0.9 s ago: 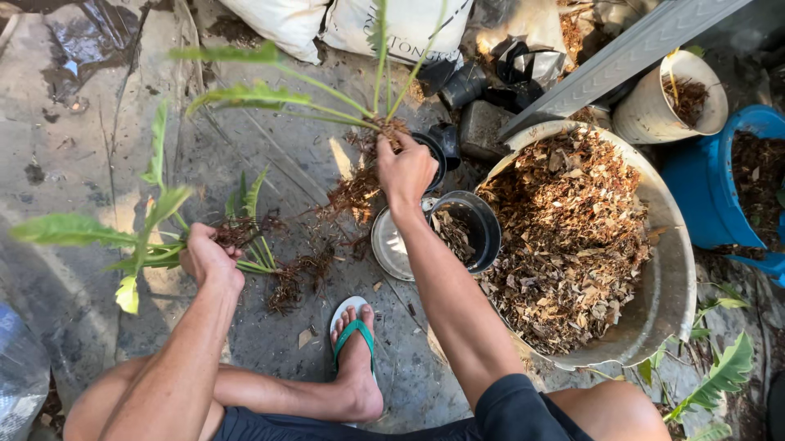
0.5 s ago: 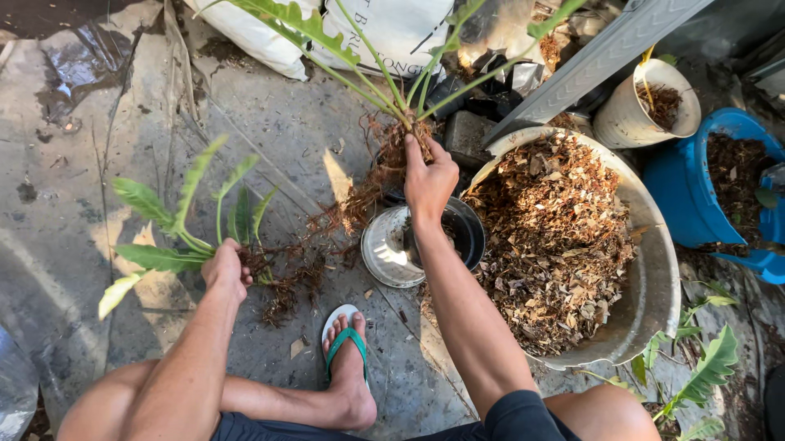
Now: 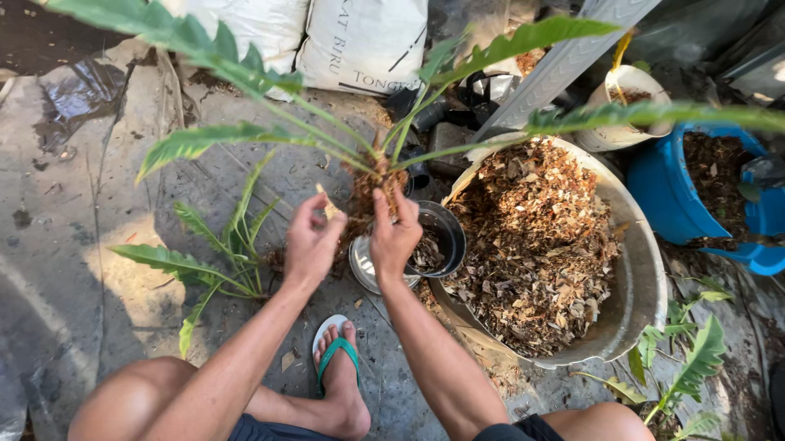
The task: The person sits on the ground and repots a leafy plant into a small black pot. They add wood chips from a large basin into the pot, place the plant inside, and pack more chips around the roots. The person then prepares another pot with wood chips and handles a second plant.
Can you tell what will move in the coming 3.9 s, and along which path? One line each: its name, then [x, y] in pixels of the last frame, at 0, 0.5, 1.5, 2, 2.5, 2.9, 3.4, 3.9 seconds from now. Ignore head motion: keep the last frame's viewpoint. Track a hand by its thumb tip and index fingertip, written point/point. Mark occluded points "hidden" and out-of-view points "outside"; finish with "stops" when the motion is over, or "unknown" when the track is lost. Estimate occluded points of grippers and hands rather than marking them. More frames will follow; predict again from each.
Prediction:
large serrated-leaf plant with long roots: [380, 169] [356, 186] [331, 156] [325, 166] [298, 168] [304, 171] [275, 160] [197, 115]
left hand: [337, 220]/[321, 202] [369, 201]/[355, 187] [333, 161]/[334, 167] [324, 169]/[332, 171] [316, 172]/[314, 170] [321, 184]/[315, 169] [298, 165]/[294, 158] [228, 114]/[212, 111]
right hand: [376, 194]/[389, 180] [356, 225]/[371, 199] [348, 167]/[340, 157] [304, 215]/[334, 166] [299, 226]/[324, 167] [305, 232]/[329, 141] [299, 225]/[325, 164] [287, 233]/[291, 205]

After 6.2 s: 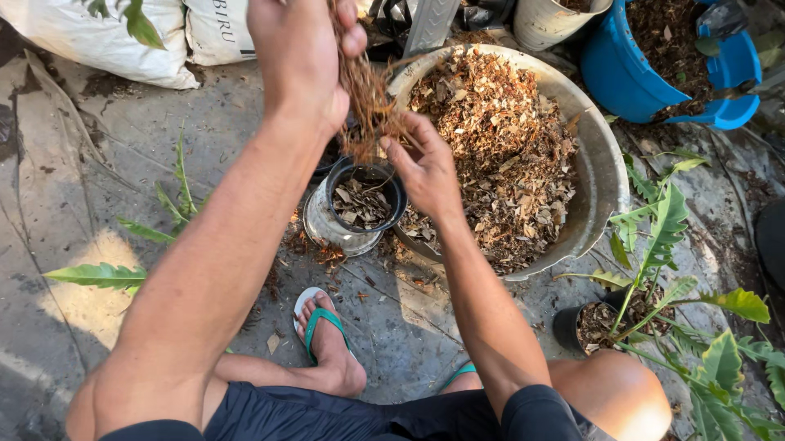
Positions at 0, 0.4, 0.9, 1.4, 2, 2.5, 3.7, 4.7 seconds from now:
large serrated-leaf plant with long roots: [350, 55] [321, 118] [347, 136] [356, 139] [353, 144] [350, 149] [339, 152] [349, 156]
left hand: outside [345, 116]/[329, 113] [363, 146]/[337, 136] [366, 166]/[347, 144] [356, 173]/[339, 150] [357, 175]/[340, 157] [346, 167]/[337, 162] [352, 174]/[344, 167]
right hand: [382, 145]/[389, 120] [369, 222]/[383, 173] [378, 157]/[381, 144] [359, 152]/[360, 142] [363, 157]/[361, 147] [360, 161]/[359, 152] [344, 214]/[359, 168] [374, 191]/[373, 178]

